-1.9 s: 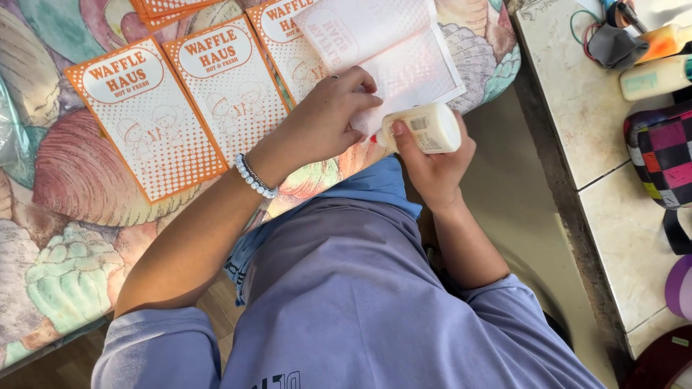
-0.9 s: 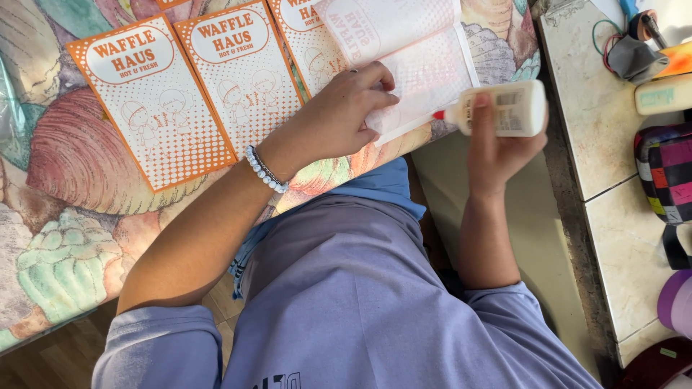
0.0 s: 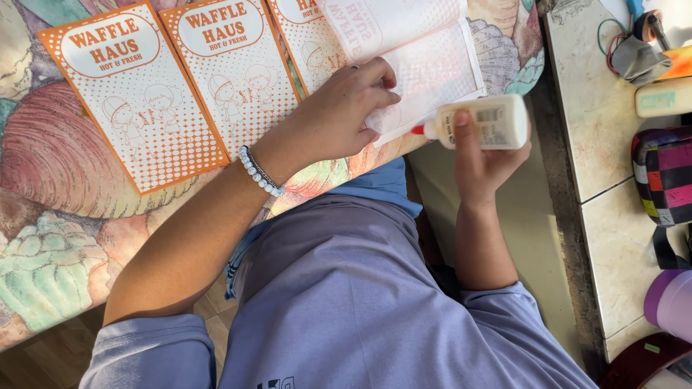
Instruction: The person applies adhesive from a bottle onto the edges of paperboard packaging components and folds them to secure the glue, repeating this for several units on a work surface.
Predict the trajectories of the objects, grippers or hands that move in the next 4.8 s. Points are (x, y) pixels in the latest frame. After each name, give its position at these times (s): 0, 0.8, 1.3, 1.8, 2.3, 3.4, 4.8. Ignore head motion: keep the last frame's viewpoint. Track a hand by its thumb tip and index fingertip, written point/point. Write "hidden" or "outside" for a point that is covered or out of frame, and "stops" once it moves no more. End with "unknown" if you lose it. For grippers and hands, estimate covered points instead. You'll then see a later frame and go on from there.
white glue bottle with red nozzle: (479, 123) (551, 96) (562, 89) (650, 136) (614, 128) stops
orange and white Waffle Haus paper sleeve: (409, 50) (406, 48) (409, 43) (419, 44) (412, 46) (451, 80) (381, 163)
left hand: (372, 130)/(397, 104) (372, 130)/(397, 104) (368, 129)/(397, 103) (382, 36)/outside (361, 59)/outside (416, 81)/(424, 61) (351, 117)/(347, 114)
right hand: (466, 111)/(487, 110) (541, 82)/(570, 82) (557, 74)/(576, 76) (650, 131)/outside (635, 126)/(646, 130) (542, 114)/(617, 95) (457, 131)/(469, 111)

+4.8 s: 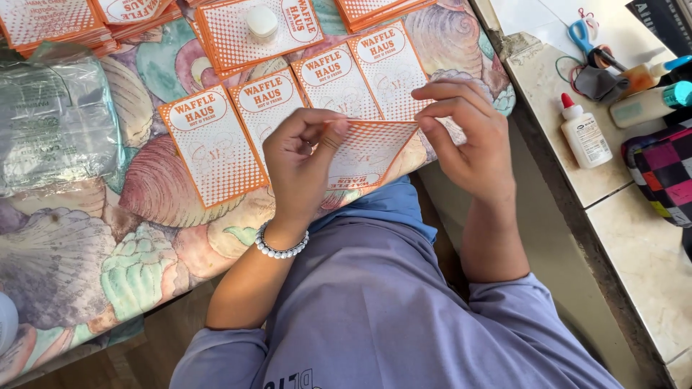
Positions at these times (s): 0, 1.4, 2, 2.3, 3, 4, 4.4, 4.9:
orange and white Waffle Haus paper sleeve: (365, 151) (394, 132) (412, 147) (404, 154) (411, 141) (493, 74) (451, 70) (442, 44)
left hand: (341, 121)/(339, 120) (314, 134)/(311, 130) (338, 161)/(334, 134) (368, 207)/(378, 172) (363, 199)/(376, 164) (394, 122)/(396, 129) (398, 117)/(398, 112) (392, 122)/(388, 128)
right hand: (414, 121)/(421, 109) (436, 104)/(463, 77) (437, 113)/(439, 107) (426, 145)/(423, 131) (442, 149)/(438, 126) (515, 114)/(505, 71) (474, 101)/(449, 65) (411, 123)/(418, 88)

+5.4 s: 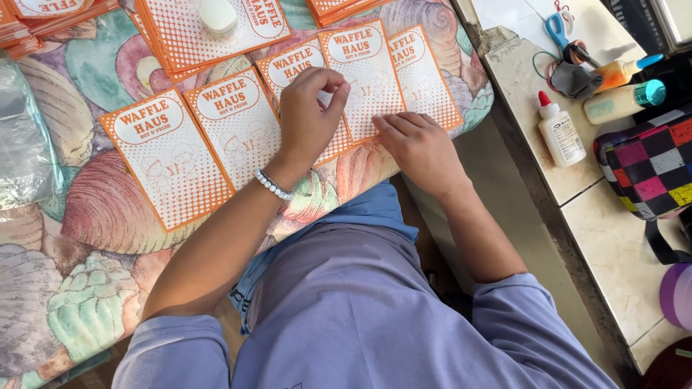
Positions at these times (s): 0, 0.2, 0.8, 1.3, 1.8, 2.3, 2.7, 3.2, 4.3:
white glue bottle with red nozzle: (561, 134) (561, 134) (561, 134) (561, 134) (561, 134) (561, 134) (561, 134) (568, 132) (407, 155)
orange and white Waffle Haus paper sleeve: (365, 80) (376, 71) (404, 89) (403, 99) (397, 101) (393, 99) (399, 99) (392, 108) (382, 102)
left hand: (347, 87)/(347, 90) (351, 88)/(354, 89) (368, 120)/(372, 110) (361, 135)/(373, 121) (363, 145)/(368, 120) (360, 140)/(378, 114) (375, 146)/(406, 110) (363, 141)/(391, 123) (361, 167)/(377, 129)
right hand: (380, 135)/(376, 120) (391, 130)/(378, 115) (445, 109)/(481, 83) (557, 138)/(595, 117) (452, 127)/(469, 91) (445, 101)/(466, 62) (564, 151)/(598, 127) (563, 154)/(582, 137) (388, 158)/(400, 168)

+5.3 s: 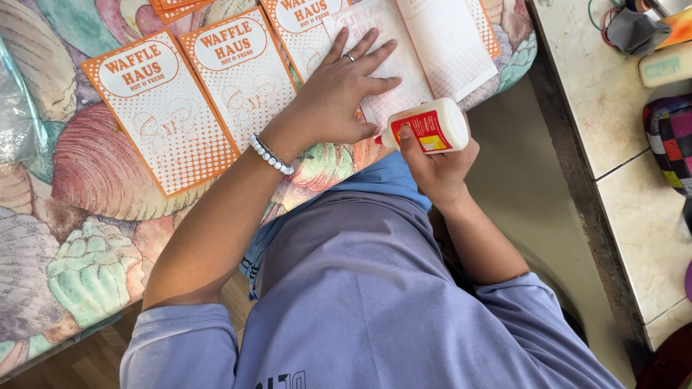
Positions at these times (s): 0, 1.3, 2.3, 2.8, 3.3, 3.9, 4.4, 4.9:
white glue bottle with red nozzle: (426, 128) (479, 111) (481, 115) (580, 97) (514, 64) (537, 77) (422, 147) (428, 135)
orange and white Waffle Haus paper sleeve: (413, 52) (415, 55) (416, 58) (400, 56) (386, 69) (365, 73) (361, 70) (362, 68)
left hand: (373, 134)/(399, 85) (372, 132)/(400, 79) (370, 130)/(399, 75) (382, 100)/(392, 85) (385, 126)/(393, 91) (369, 124)/(375, 91) (356, 148)/(368, 111) (353, 155)/(364, 105)
right hand: (408, 124)/(418, 133) (463, 105)/(471, 107) (469, 103)/(478, 107) (575, 88)/(578, 93) (492, 63)/(513, 53) (517, 74)/(537, 63) (402, 152)/(419, 129) (406, 134)/(417, 135)

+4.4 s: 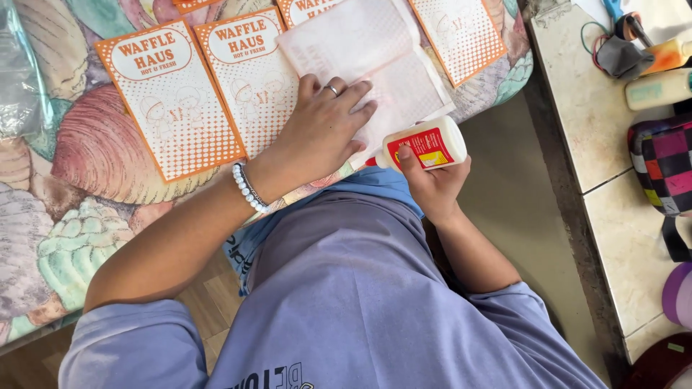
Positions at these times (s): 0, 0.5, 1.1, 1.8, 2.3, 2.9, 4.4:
white glue bottle with red nozzle: (422, 147) (429, 136) (427, 139) (443, 134) (475, 114) (511, 100) (607, 120)
orange and white Waffle Haus paper sleeve: (368, 70) (369, 68) (371, 69) (371, 68) (366, 68) (367, 69) (418, 91)
left hand: (358, 145)/(372, 110) (354, 152)/(368, 105) (355, 152)/(369, 106) (354, 152)/(369, 106) (353, 154)/(369, 105) (353, 153)/(369, 105) (410, 152)/(408, 61)
right hand: (402, 151)/(419, 131) (407, 135)/(417, 137) (409, 139)/(431, 139) (428, 129)/(440, 128) (459, 107)/(467, 115) (498, 93)/(510, 91) (636, 106)/(678, 117)

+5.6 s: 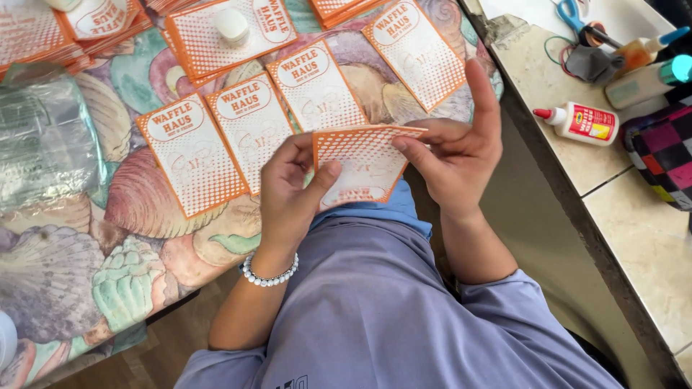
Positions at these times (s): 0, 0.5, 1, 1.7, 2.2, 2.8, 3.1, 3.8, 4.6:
orange and white Waffle Haus paper sleeve: (361, 164) (356, 178) (330, 170) (332, 159) (351, 162) (366, 148) (367, 152) (367, 150) (377, 173)
left hand: (337, 159)/(328, 141) (317, 152)/(314, 147) (313, 151)/(314, 151) (267, 139)/(266, 137) (310, 134)/(305, 133) (297, 137)/(294, 140) (296, 140)/(293, 144) (302, 143)/(300, 142) (351, 211)/(352, 173)
right hand: (397, 137)/(478, 69) (398, 136)/(473, 67) (335, 145)/(344, 139) (382, 160)/(407, 75) (393, 151)/(411, 79) (437, 112)/(479, 69) (440, 110)/(478, 68) (428, 105)/(446, 87) (355, 180)/(348, 159)

